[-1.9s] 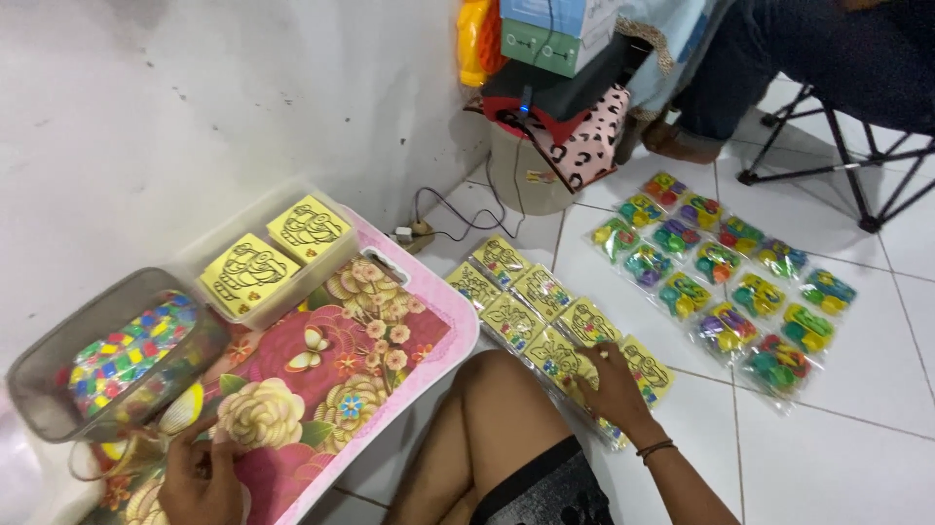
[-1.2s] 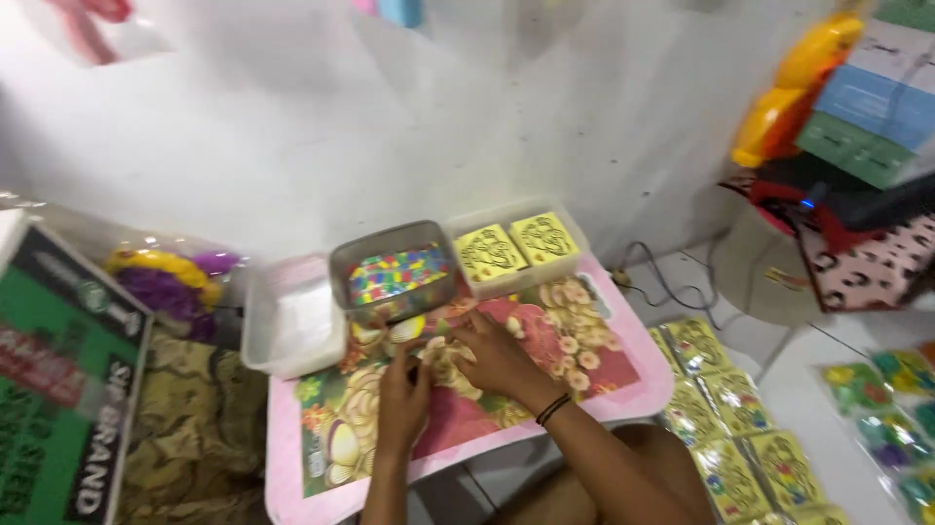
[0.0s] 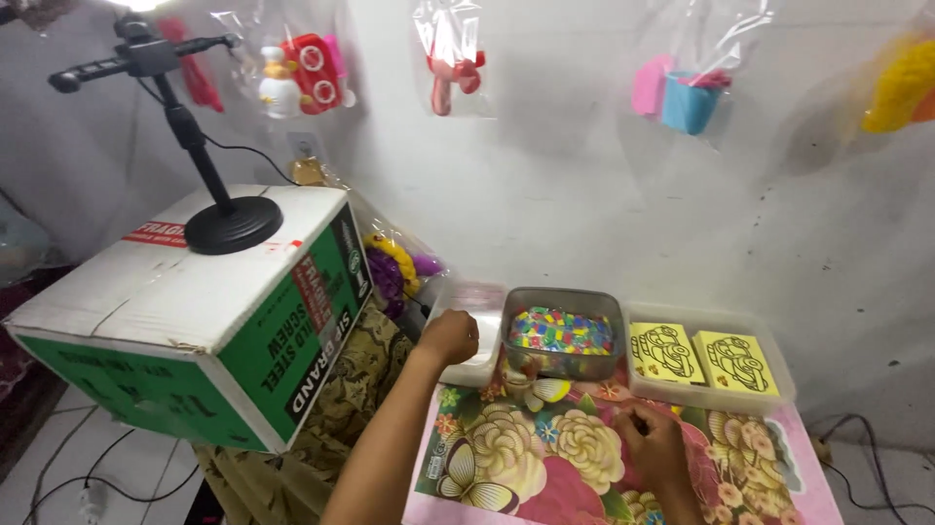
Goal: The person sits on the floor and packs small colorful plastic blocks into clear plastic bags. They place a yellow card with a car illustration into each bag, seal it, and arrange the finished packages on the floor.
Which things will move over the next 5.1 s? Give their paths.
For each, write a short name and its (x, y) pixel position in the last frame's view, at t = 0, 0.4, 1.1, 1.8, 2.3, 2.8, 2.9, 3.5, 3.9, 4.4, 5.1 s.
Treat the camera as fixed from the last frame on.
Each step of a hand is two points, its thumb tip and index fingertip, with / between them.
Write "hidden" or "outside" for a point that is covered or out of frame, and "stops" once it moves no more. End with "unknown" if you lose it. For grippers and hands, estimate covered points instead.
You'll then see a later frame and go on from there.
clear plastic bag: hidden hidden (482, 303) (616, 402) (604, 399) (588, 404) (587, 403) (596, 413) (591, 410) (596, 414) (599, 427)
left hand: (463, 341)/(467, 352) (464, 351)/(466, 360) (477, 303)/(478, 313) (584, 451)/(584, 444) (578, 435)/(571, 392) (559, 411)/(557, 393) (555, 407)/(554, 392) (561, 412)/(564, 398) (557, 410)/(577, 414) (565, 416)/(569, 438) (565, 416)/(570, 432)
right hand: (619, 415)/(615, 431) (617, 415)/(617, 436) (620, 409)/(615, 424) (636, 410)/(632, 428) (629, 406)/(628, 405) (625, 409)/(622, 406) (623, 409)/(622, 412) (643, 402)/(638, 411) (646, 401)/(638, 408) (630, 405)/(630, 401) (644, 411)/(621, 420)

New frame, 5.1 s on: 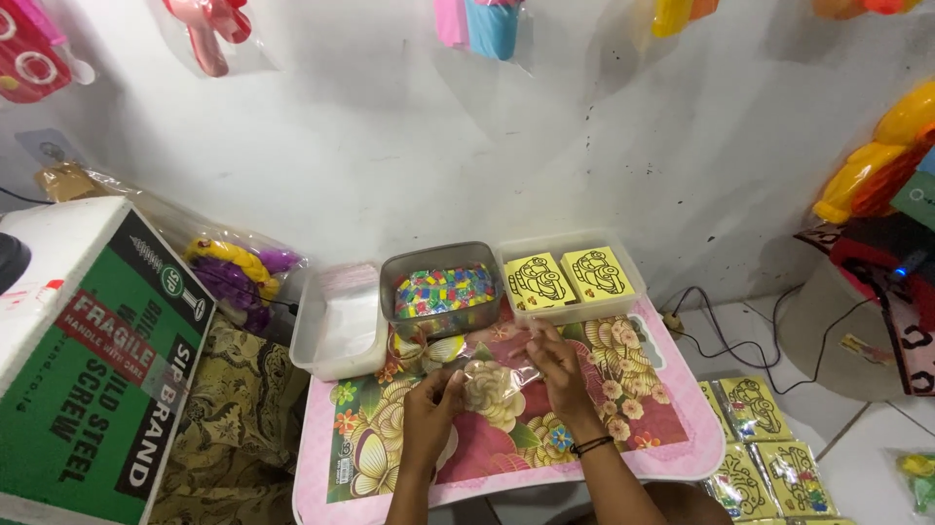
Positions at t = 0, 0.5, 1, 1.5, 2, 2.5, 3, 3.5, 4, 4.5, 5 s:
left hand: (461, 374)/(470, 387) (459, 372)/(468, 388) (443, 368)/(456, 388) (437, 367)/(440, 400) (453, 371)/(456, 396) (452, 371)/(459, 385) (448, 371)/(457, 384) (443, 371)/(454, 387) (442, 369)/(455, 377) stops
right hand: (528, 345)/(512, 360) (525, 347)/(509, 336) (538, 338)/(507, 329) (540, 338)/(514, 322) (543, 340)/(516, 322) (545, 336)/(516, 336) (556, 333)/(525, 325) (563, 329)/(533, 328) (602, 291)/(594, 284) (556, 295)/(547, 302) (553, 293)/(577, 308)

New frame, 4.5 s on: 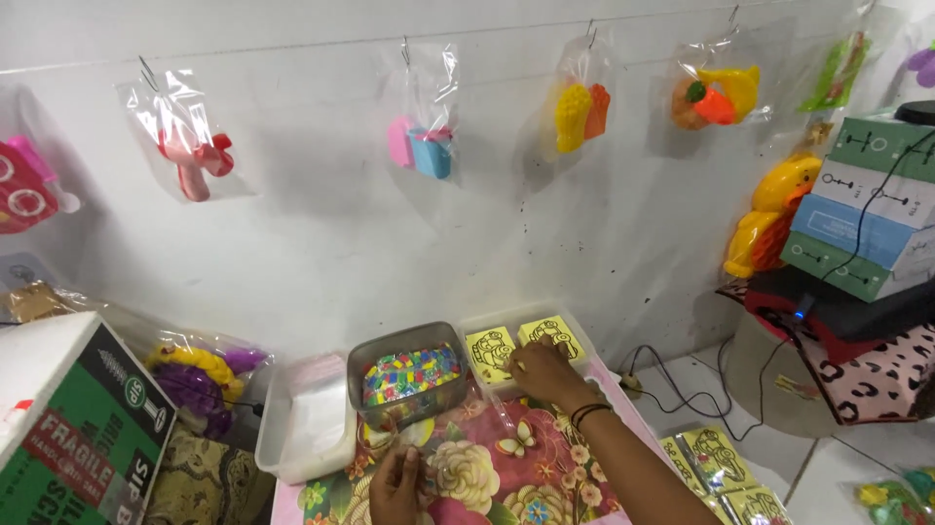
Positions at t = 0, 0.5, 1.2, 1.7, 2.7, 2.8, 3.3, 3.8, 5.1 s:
yellow card with car drawing: (551, 338) (551, 338) (551, 338) (547, 342) (522, 408) (519, 414) (529, 416) (528, 422) (528, 432)
right hand: (514, 366)/(508, 374) (511, 365)/(534, 377) (542, 362)/(553, 357) (544, 353)/(544, 354) (535, 414)/(535, 381) (531, 417)/(539, 375) (542, 412)/(541, 385) stops

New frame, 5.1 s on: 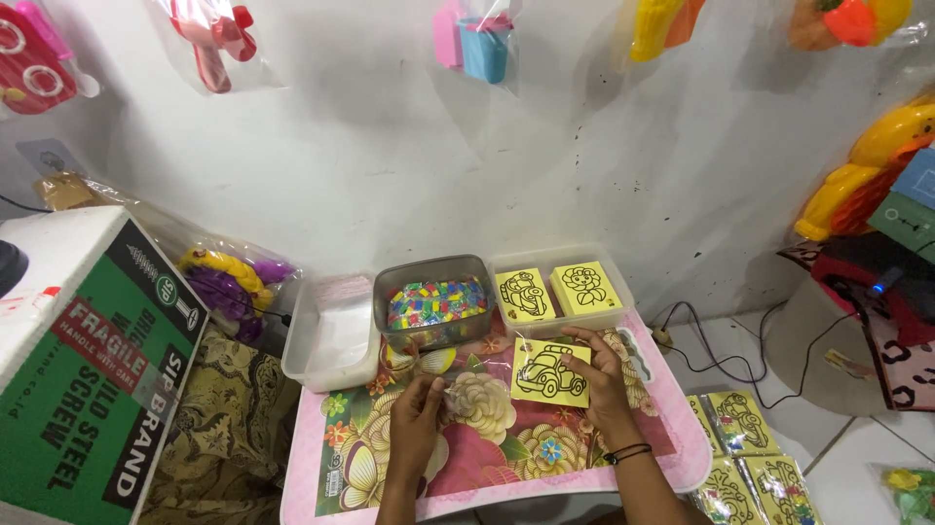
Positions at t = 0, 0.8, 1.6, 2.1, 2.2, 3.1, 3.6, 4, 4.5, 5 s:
yellow card with car drawing: (551, 373) (538, 381) (516, 382) (498, 383) (495, 382) (483, 377) (478, 386) (478, 392) (478, 389) (469, 386)
left hand: (440, 381)/(451, 391) (455, 388)/(462, 392) (457, 389)/(469, 392) (467, 397)/(466, 396) (468, 398)/(465, 398) (460, 390)/(457, 381) (461, 393)/(454, 377) (455, 390)/(452, 378) (455, 390)/(455, 380) (444, 387)/(441, 365)
right hand: (562, 359)/(564, 332) (539, 369)/(547, 332) (531, 380)/(539, 333) (536, 376)/(540, 333) (538, 374)/(539, 333) (537, 376)/(534, 334) (534, 384)/(528, 342) (536, 377)/(528, 343) (539, 369)/(539, 339) (567, 349)/(567, 330)

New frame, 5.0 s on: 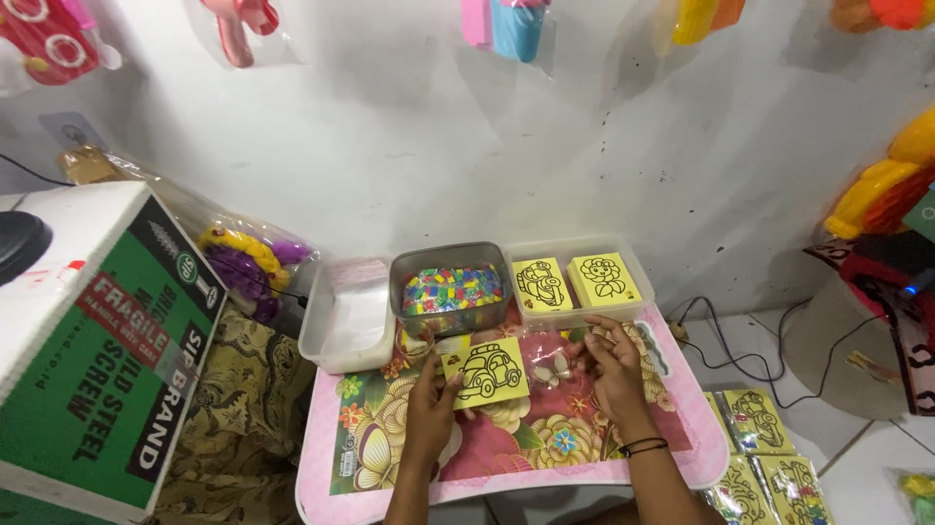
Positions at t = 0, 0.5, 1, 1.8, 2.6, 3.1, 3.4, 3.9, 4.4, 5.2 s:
clear plastic bag: (504, 367) (499, 370) (494, 368) (498, 370) (501, 369) (506, 373) (505, 374) (508, 382) (505, 397) (509, 395)
yellow card with car drawing: (485, 373) (486, 375) (484, 371) (486, 372) (482, 373) (491, 378) (490, 378) (496, 384) (493, 400) (497, 398)
small packet of colorful blocks: hidden hidden hidden (506, 275) (551, 362) (530, 361) (524, 362) (517, 365) (494, 379) (488, 377)
left hand: (461, 373)/(458, 351) (458, 373)/(455, 348) (458, 366)/(457, 352) (460, 366)/(459, 355) (456, 369)/(459, 362) (466, 374)/(464, 359) (466, 375)/(463, 361) (472, 379)/(469, 359) (485, 390)/(481, 390) (481, 384)/(488, 381)
right hand: (585, 341)/(586, 322) (534, 281)/(527, 267) (459, 287)/(444, 283) (511, 282)/(502, 277) (564, 372)/(558, 351) (542, 362)/(547, 346) (524, 365)/(536, 339) (521, 368)/(527, 356) (496, 387)/(521, 378) (506, 379)/(509, 378)

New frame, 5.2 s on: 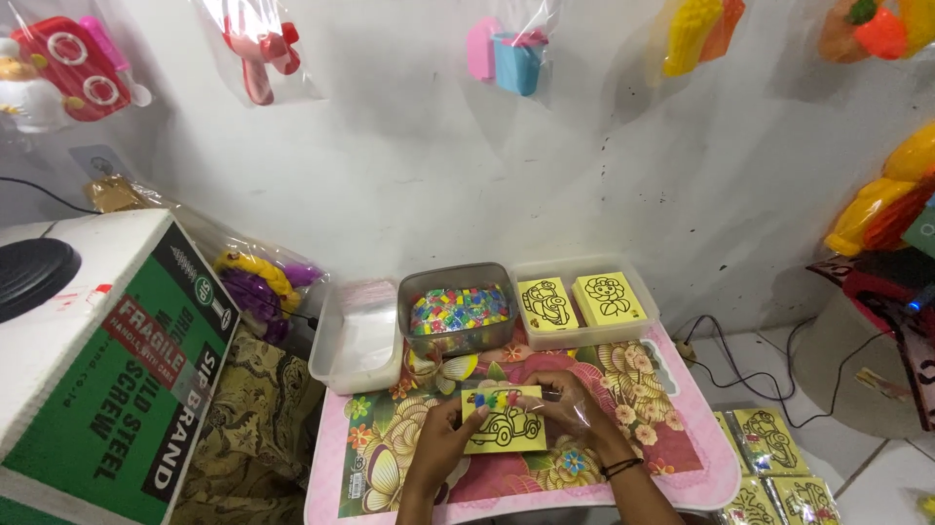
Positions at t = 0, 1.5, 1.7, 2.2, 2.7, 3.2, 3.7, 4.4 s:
clear plastic bag: (516, 417) (521, 419) (521, 418) (521, 419) (519, 417) (506, 400) stops
yellow card with car drawing: (504, 420) (509, 422) (510, 421) (511, 422) (507, 420) (492, 406) stops
small packet of colorful blocks: (495, 400) (493, 400) (493, 399) (491, 399) (486, 396) (468, 386) stops
left hand: (488, 407)/(495, 403) (486, 404)/(464, 430) (488, 405)/(483, 431) (489, 407)/(469, 433) (486, 403)/(478, 430) (467, 393)/(475, 415) (464, 392)/(457, 422) (463, 391)/(474, 408)
right hand: (513, 401)/(516, 400) (511, 404)/(510, 400) (510, 404)/(507, 402) (507, 401)/(508, 403) (514, 397)/(519, 403) (580, 350)/(565, 370) (552, 367)/(552, 388) (596, 354)/(591, 385)

